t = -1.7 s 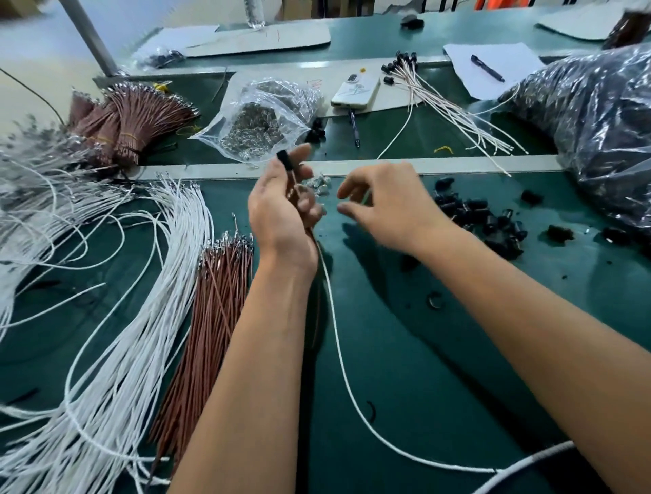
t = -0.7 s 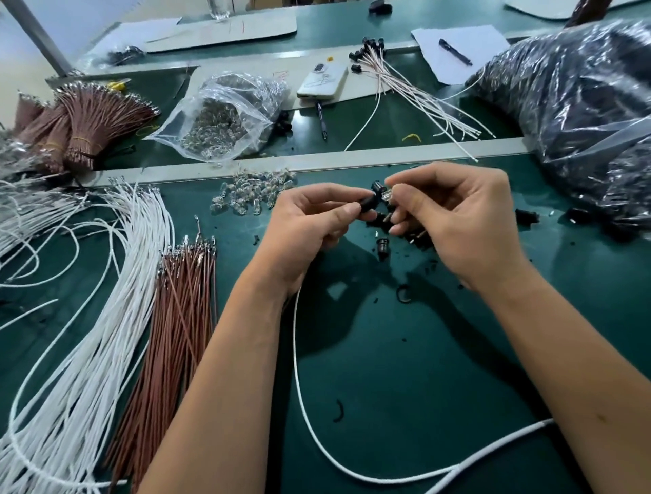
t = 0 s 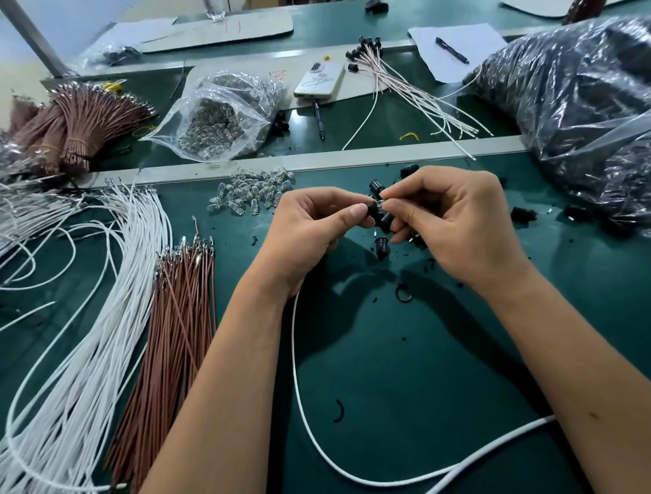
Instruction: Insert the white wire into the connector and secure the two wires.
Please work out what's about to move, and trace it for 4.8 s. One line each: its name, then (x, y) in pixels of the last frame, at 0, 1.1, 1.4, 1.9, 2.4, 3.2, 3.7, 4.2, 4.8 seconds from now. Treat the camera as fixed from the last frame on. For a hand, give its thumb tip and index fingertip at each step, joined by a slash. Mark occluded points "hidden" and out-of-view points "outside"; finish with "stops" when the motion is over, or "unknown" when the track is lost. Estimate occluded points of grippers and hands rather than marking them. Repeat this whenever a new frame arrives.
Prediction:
black plastic connector: (374, 210) (377, 222) (385, 223) (388, 209) (381, 207) (381, 212) (382, 211) (382, 213) (386, 203)
white wire: (302, 413) (300, 416) (298, 417) (304, 410) (306, 412) (307, 417) (313, 420) (307, 419) (306, 413)
left hand: (360, 210)/(370, 204) (373, 232)/(376, 219) (374, 229)/(381, 218) (382, 225)/(381, 209) (379, 222)/(373, 208) (378, 226)/(370, 217) (381, 223)/(370, 217) (381, 228)/(370, 218) (386, 220)/(371, 212)
right hand: (385, 205)/(385, 200) (383, 226)/(389, 228) (390, 225)/(399, 224) (393, 208)/(393, 201) (394, 206)/(390, 205) (392, 210)/(391, 211) (394, 208)/(393, 210) (393, 213)/(394, 215) (396, 203)/(396, 206)

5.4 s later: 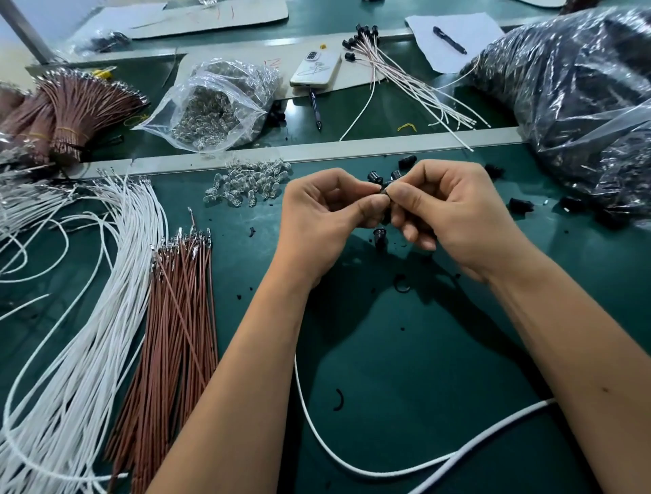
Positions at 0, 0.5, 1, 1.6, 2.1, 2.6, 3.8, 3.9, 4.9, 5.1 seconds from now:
black plastic connector: (386, 190) (394, 188) (396, 187) (396, 185) (397, 197) (392, 193) (395, 190) stops
white wire: (305, 409) (304, 392) (304, 385) (305, 381) (302, 380) (304, 388) (321, 412) (315, 414) (319, 435) (321, 436)
brown wire: hidden (374, 202) (338, 248) (345, 246) (345, 242) hidden (254, 307) (258, 301) (276, 296) (278, 295)
left hand: (382, 208)/(375, 202) (385, 220)/(380, 205) (381, 212)/(378, 209) (375, 206)/(375, 211) (374, 203)/(378, 207) (374, 205)/(378, 211) (371, 193)/(371, 197) (367, 192)/(368, 198) (368, 196)/(374, 202) (372, 196)/(377, 202)
right hand: (389, 190)/(393, 201) (410, 169)/(408, 188) (410, 167)/(409, 185) (406, 167)/(400, 183) (431, 185)/(424, 178) (394, 172)/(392, 193) (399, 170)/(403, 185) (400, 172)/(404, 186) (396, 175)/(405, 192) (398, 174)/(410, 190)

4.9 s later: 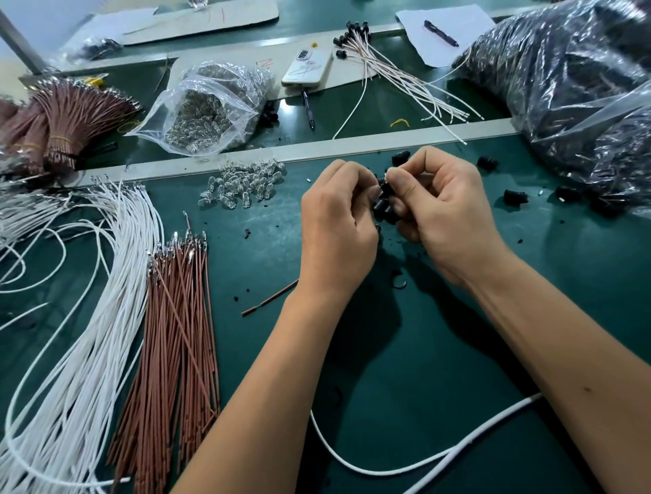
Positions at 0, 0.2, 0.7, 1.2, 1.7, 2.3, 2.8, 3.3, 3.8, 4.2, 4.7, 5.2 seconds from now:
black plastic connector: (387, 188) (389, 187) (394, 178) (388, 184) (389, 188) (394, 184) (373, 180) (371, 173) (374, 176) (368, 173) (362, 160) (349, 164)
white wire: (319, 433) (321, 434) (316, 406) (318, 421) (320, 428) (313, 415) (323, 373) (331, 364) (330, 363) (324, 361) (327, 356) (375, 341)
brown wire: (273, 296) (274, 296) (259, 302) (269, 299) (272, 297) (261, 312) (296, 281) (341, 240) (338, 236) (336, 233) (331, 240) (378, 286)
small clear bulb: hidden hidden hidden hidden hidden hidden (386, 173) (388, 171) (389, 169) (390, 161) hidden hidden
left hand: (360, 193)/(367, 199) (365, 193)/(370, 199) (372, 188)/(374, 188) (369, 189)/(371, 194) (365, 195)/(371, 198) (390, 193)/(384, 195) (380, 201)/(386, 174) (377, 197)/(385, 171) (383, 207)/(382, 174) (364, 193)/(379, 167) (360, 187)/(366, 161) (354, 181)/(348, 170)
right hand: (387, 170)/(397, 187) (390, 170)/(402, 186) (400, 160)/(402, 176) (392, 165)/(402, 182) (388, 170)/(401, 185) (394, 170)/(401, 188) (425, 193)/(394, 187) (387, 179)/(393, 173) (392, 161)/(399, 159) (394, 151)/(400, 149) (406, 185)/(398, 176) (358, 204)/(366, 222)

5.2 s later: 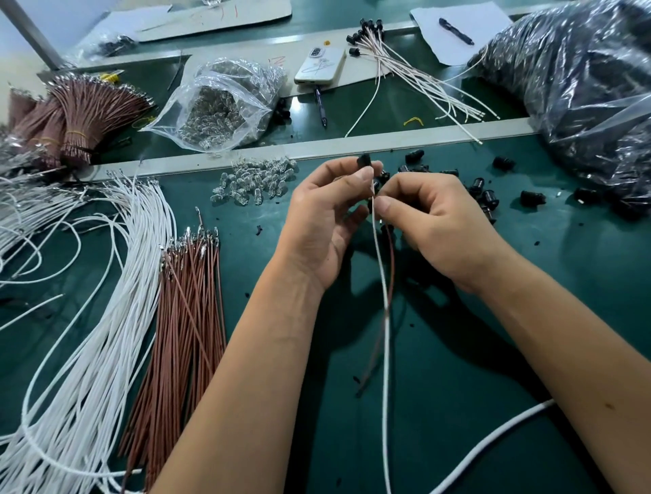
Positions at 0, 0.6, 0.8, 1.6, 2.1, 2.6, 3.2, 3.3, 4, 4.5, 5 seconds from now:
black plastic connector: (364, 162) (360, 176) (363, 182) (373, 179) (374, 183) (379, 188) (382, 193) (382, 202) (392, 192) (394, 195) (384, 161)
white wire: (387, 341) (377, 338) (357, 343) (372, 342) (372, 345) (344, 345) (335, 349) (330, 350) (336, 345) (335, 349) (353, 332)
brown wire: (391, 285) (389, 287) (362, 292) (376, 276) (373, 279) (343, 304) (337, 309) (335, 315) (343, 310) (342, 313) (359, 284)
small clear bulb: hidden hidden hidden (397, 165) (384, 180) (385, 178) (392, 179) (394, 179) (404, 180) (395, 165) (386, 150)
left hand: (368, 179)/(363, 168) (357, 178)/(363, 172) (356, 183)/(370, 178) (380, 199)/(372, 177) (380, 200)/(379, 176) (379, 205)/(376, 186) (382, 211)/(379, 185) (382, 217)/(379, 192) (389, 214)/(385, 198) (394, 215)/(389, 198) (390, 182)/(381, 177)
right hand: (372, 202)/(379, 221) (401, 181)/(391, 201) (428, 200)/(400, 198) (411, 161)/(404, 161) (393, 177)/(390, 175) (397, 186)/(393, 185) (395, 194)/(396, 196) (392, 201)/(395, 204) (408, 176)/(410, 192) (409, 181)/(406, 194) (411, 168)/(394, 154)

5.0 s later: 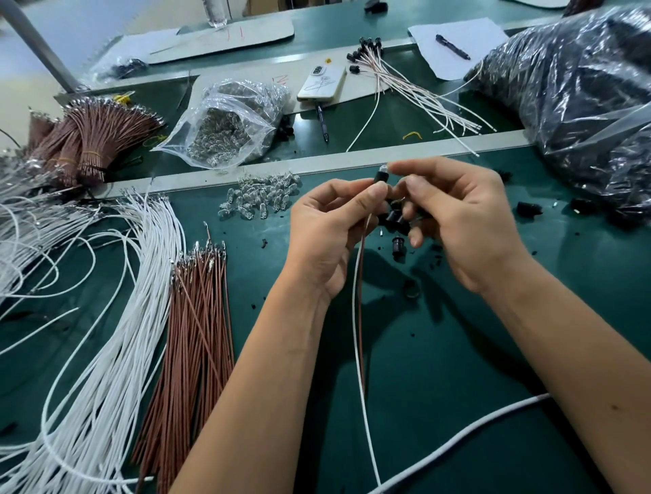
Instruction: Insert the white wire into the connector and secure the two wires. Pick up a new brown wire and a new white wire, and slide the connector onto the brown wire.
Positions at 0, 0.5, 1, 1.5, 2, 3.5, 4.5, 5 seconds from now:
black plastic connector: (381, 177) (392, 182) (411, 169) (412, 175) (409, 182) hidden hidden hidden
white wire: (355, 341) (362, 347) (396, 335) (389, 340) (381, 337) (436, 118) hidden hidden
brown wire: (360, 295) (369, 302) (399, 295) (392, 300) (384, 307) hidden hidden hidden
small clear bulb: (384, 167) (398, 162) (412, 158) (412, 166) hidden hidden hidden hidden
left hand: (388, 198)/(379, 193) (389, 190)/(384, 201) (411, 218)/(403, 210) (411, 219)/(404, 217) (406, 220)/(401, 222) (384, 96)/(387, 97) (211, 177)/(204, 174) (127, 159)/(144, 167)
right hand: (408, 183)/(392, 170) (388, 204)/(384, 160) (415, 180)/(406, 154) (402, 186)/(408, 164) (400, 194)/(410, 179) (391, 73)/(397, 70) (196, 296)/(239, 303) (219, 306)/(229, 315)

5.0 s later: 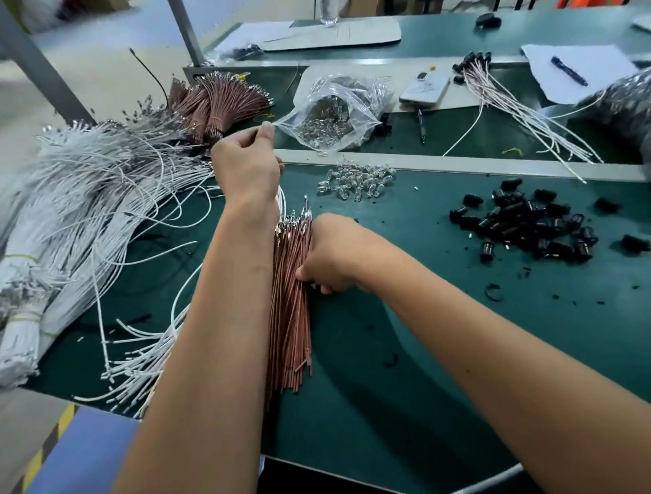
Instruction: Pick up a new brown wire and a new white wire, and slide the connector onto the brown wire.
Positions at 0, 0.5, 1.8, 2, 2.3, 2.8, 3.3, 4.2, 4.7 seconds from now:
brown wire: (302, 255) (506, 156) (607, 172) (609, 170) (607, 163) (428, 155) (392, 220) (249, 251) (366, 304)
black plastic connector: hidden hidden (465, 209) (471, 210) (482, 215) (477, 204) hidden hidden (427, 172)
white wire: hidden hidden hidden hidden hidden hidden hidden (247, 201) (452, 217)
left hand: (269, 126)/(282, 135) (411, 154)/(409, 153) (473, 222)/(461, 210) (476, 225)/(467, 212) (495, 225)/(482, 212) (483, 196)/(475, 190) (366, 123)/(355, 129) (239, 174)/(226, 178) (440, 195)/(417, 179)
right hand: (309, 267)/(319, 276) (499, 152)/(504, 151) (547, 185)/(559, 174) (540, 188)/(552, 177) (521, 194)/(534, 185) (480, 206)/(482, 219) (421, 285)/(437, 292) (238, 192)/(254, 207) (416, 82)/(431, 107)

